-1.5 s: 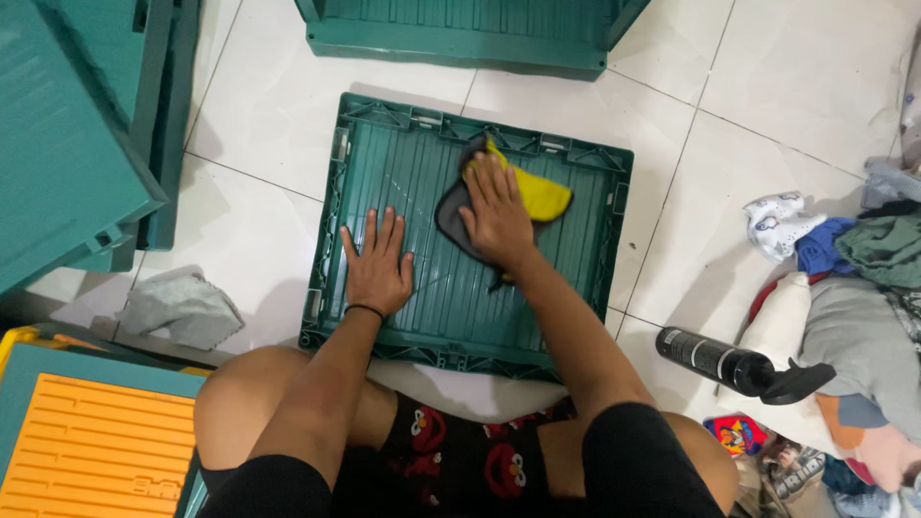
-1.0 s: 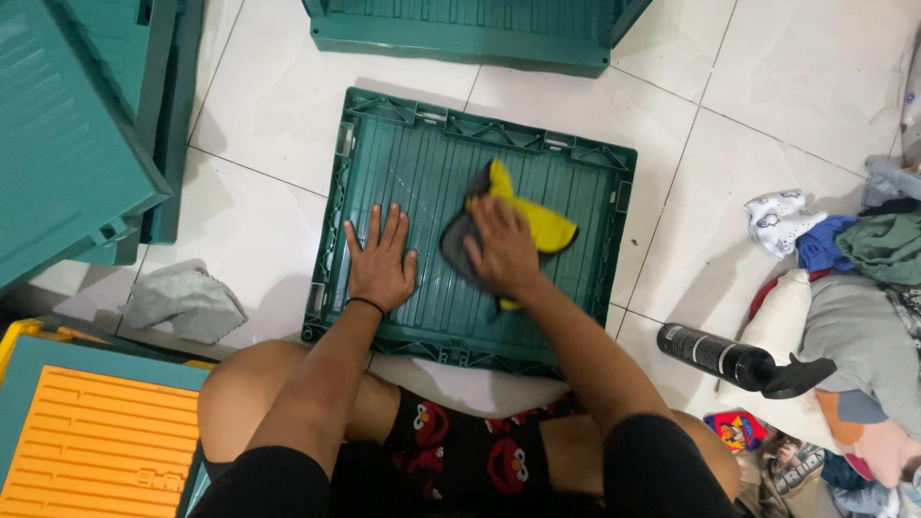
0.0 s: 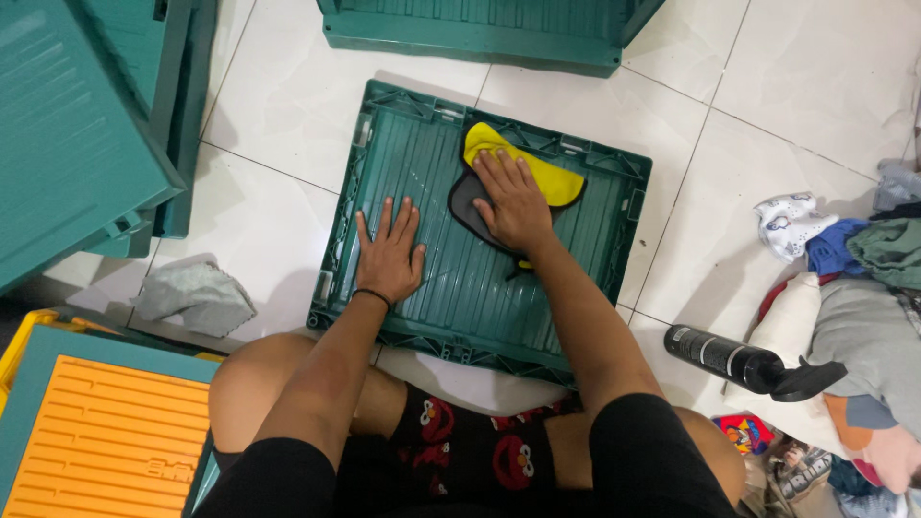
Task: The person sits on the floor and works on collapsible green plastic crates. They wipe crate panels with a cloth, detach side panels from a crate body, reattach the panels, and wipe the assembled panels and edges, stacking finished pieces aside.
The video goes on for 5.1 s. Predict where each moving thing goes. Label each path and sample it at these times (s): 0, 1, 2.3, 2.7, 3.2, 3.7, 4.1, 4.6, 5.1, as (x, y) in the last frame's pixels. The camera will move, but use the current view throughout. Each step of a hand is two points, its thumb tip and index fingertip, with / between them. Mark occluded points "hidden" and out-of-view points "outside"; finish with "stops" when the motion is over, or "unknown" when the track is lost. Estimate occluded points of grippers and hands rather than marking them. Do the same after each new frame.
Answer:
green crate base panel: (481, 233) (492, 216) (508, 220) (508, 220) (509, 219) (508, 219) (502, 217) stops
yellow and gray cloth: (512, 190) (487, 217) (433, 168) (395, 221) (453, 134) (499, 164) (580, 229) (507, 217) (448, 256)
left hand: (421, 246)/(416, 206) (391, 309)/(309, 242) (403, 312)/(326, 225) (403, 311)/(327, 225) (404, 311)/(326, 223) (404, 310)/(327, 222) (402, 308)/(324, 222) stops
right hand: (476, 203)/(478, 159) (449, 247)/(443, 208) (398, 195)/(382, 169) (369, 262)/(351, 244) (419, 145)/(410, 129) (464, 170)/(476, 138) (543, 223)/(571, 198) (469, 233)/(476, 207) (421, 289)/(420, 261)

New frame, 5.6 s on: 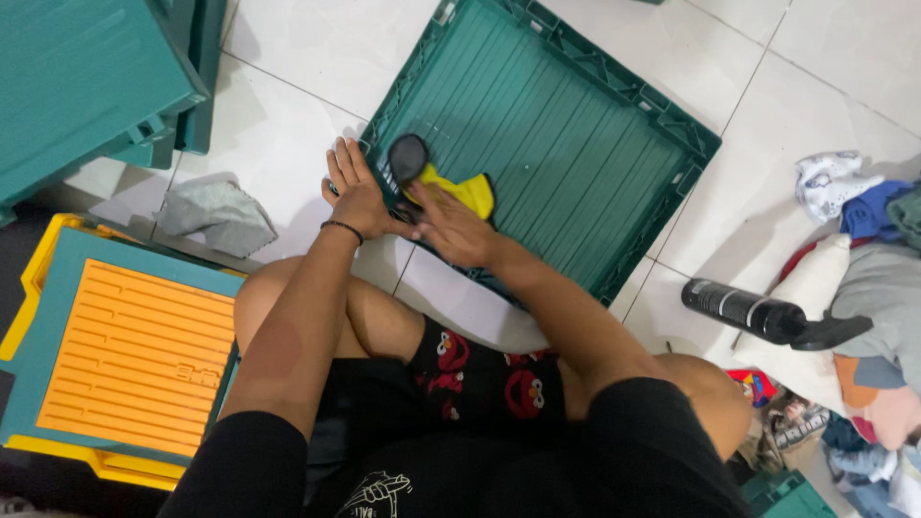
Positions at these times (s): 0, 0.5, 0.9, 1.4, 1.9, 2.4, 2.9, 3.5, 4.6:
green crate base panel: (535, 147) (530, 149) (526, 146) (525, 149) (519, 156) (510, 161) stops
yellow and gray cloth: (443, 184) (575, 272) (520, 240) (529, 254) (567, 250) (580, 227) (592, 201) (609, 161) (583, 213)
left hand: (415, 234)/(343, 142) (417, 239)/(342, 141) (411, 237)/(334, 137) (406, 237)/(330, 135) (443, 225)/(396, 134) (519, 199)/(513, 154) (515, 198)/(509, 153) stops
right hand: (423, 229)/(419, 181) (572, 320)/(558, 282) (494, 289)/(479, 252) (510, 300)/(487, 275) (548, 271)/(552, 240) (541, 239)/(575, 203) (541, 214)/(578, 178) (565, 170)/(589, 121) (557, 211)/(608, 194)

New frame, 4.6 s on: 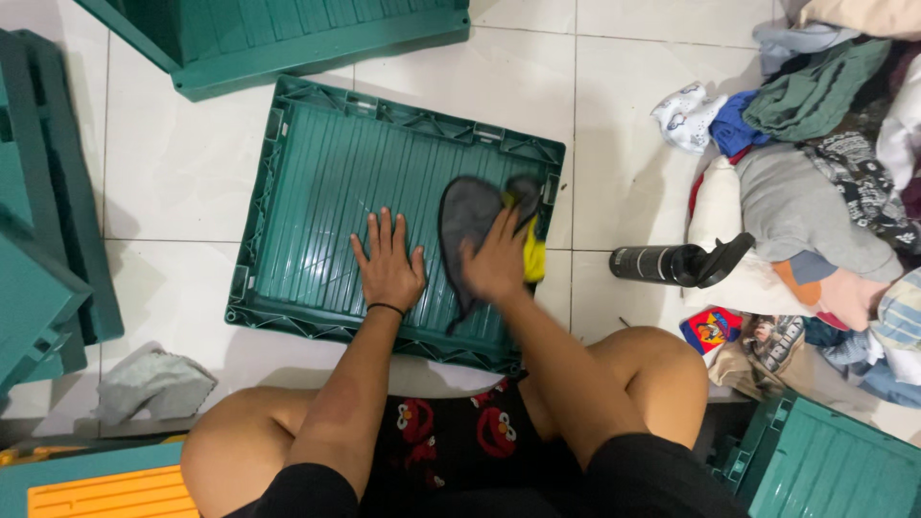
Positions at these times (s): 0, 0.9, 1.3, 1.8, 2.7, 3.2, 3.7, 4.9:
yellow and gray cloth: (489, 237) (453, 233) (409, 284) (405, 172) (395, 231) (441, 180) (417, 297) (467, 192)
left hand: (418, 249)/(398, 215) (410, 261)/(387, 212) (377, 327)/(310, 239) (379, 329)/(314, 239) (379, 333)/(317, 242) (381, 330)/(316, 238) (374, 323)/(317, 234) (380, 329)/(314, 235)
right hand: (465, 246)/(504, 211) (422, 266)/(419, 218) (403, 332)/(376, 296) (379, 194)/(366, 149) (390, 269)/(368, 228) (427, 205)/(415, 163) (438, 319)/(406, 306) (454, 215)/(452, 169)

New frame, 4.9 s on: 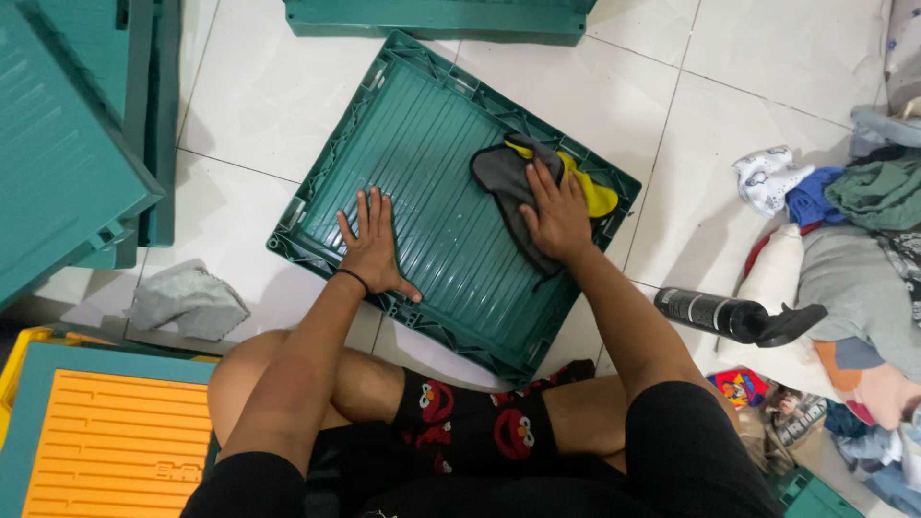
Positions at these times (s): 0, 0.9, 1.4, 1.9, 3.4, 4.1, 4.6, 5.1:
green crate base panel: (455, 209) (458, 209) (458, 212) (465, 209) (475, 211) (476, 213) (477, 216) (469, 215)
yellow and gray cloth: (538, 193) (548, 209) (457, 270) (505, 203) (431, 127) (372, 204) (433, 121) (568, 223)
left hand: (419, 304)/(379, 196) (421, 303)/(382, 194) (408, 295)/(382, 195) (356, 264)/(281, 183) (357, 281)/(287, 192) (357, 282)/(289, 191) (359, 280)/(291, 189) (359, 272)/(294, 180)
right hand: (519, 212)/(530, 166) (526, 217)/(547, 179) (447, 301)/(426, 267) (472, 226)/(479, 182) (398, 136)/(399, 97) (346, 239)/(325, 216) (409, 126)/(411, 92) (546, 232)/(575, 209)

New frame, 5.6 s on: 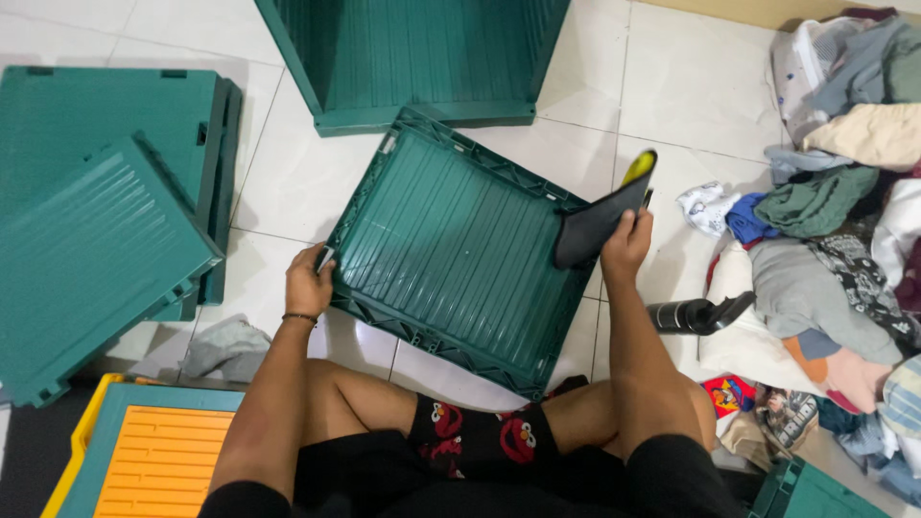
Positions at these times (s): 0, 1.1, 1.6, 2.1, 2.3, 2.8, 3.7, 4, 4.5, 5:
green crate base panel: (460, 252) (453, 249) (464, 281) (488, 263) (489, 268) (486, 275) (488, 261) (505, 267) (490, 274) (561, 274)
yellow and gray cloth: (604, 219) (565, 177) (588, 195) (379, 278) (438, 262) (498, 251) (455, 297) (500, 282) (663, 232) (588, 254)
left hand: (330, 261)/(324, 241) (335, 307)/(314, 287) (314, 295)/(242, 247) (335, 282)/(290, 278) (345, 286)/(295, 277) (350, 279)/(300, 271) (356, 278)/(310, 263) (366, 278)/(324, 267) (386, 267)/(343, 253) (447, 256)/(402, 240)
right hand: (629, 208)/(627, 206) (555, 181)/(584, 176) (578, 210)/(574, 199) (357, 316)/(333, 258) (502, 244)/(516, 191) (560, 248)/(642, 233) (457, 291)/(457, 267) (409, 268)/(417, 233) (629, 194)/(631, 183) (519, 231)/(532, 198)

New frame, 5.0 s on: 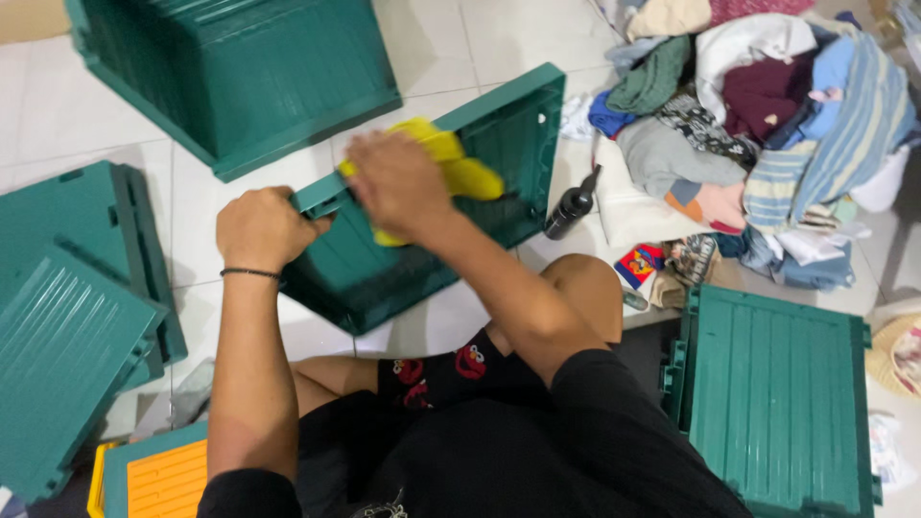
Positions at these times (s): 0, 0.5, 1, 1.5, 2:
green crate base panel: (432, 204) (421, 228) (409, 224) (376, 203) (407, 182)
yellow and gray cloth: (420, 173) (500, 147) (429, 185) (464, 122) (326, 234)
left hand: (331, 222)/(291, 223) (312, 275)/(283, 259) (312, 279)/(281, 257) (288, 269)/(257, 254) (294, 272)/(260, 253)
right hand: (358, 173)/(357, 145) (483, 123)/(480, 108) (382, 199)/(370, 171) (449, 108)/(435, 80) (287, 265)/(259, 227)

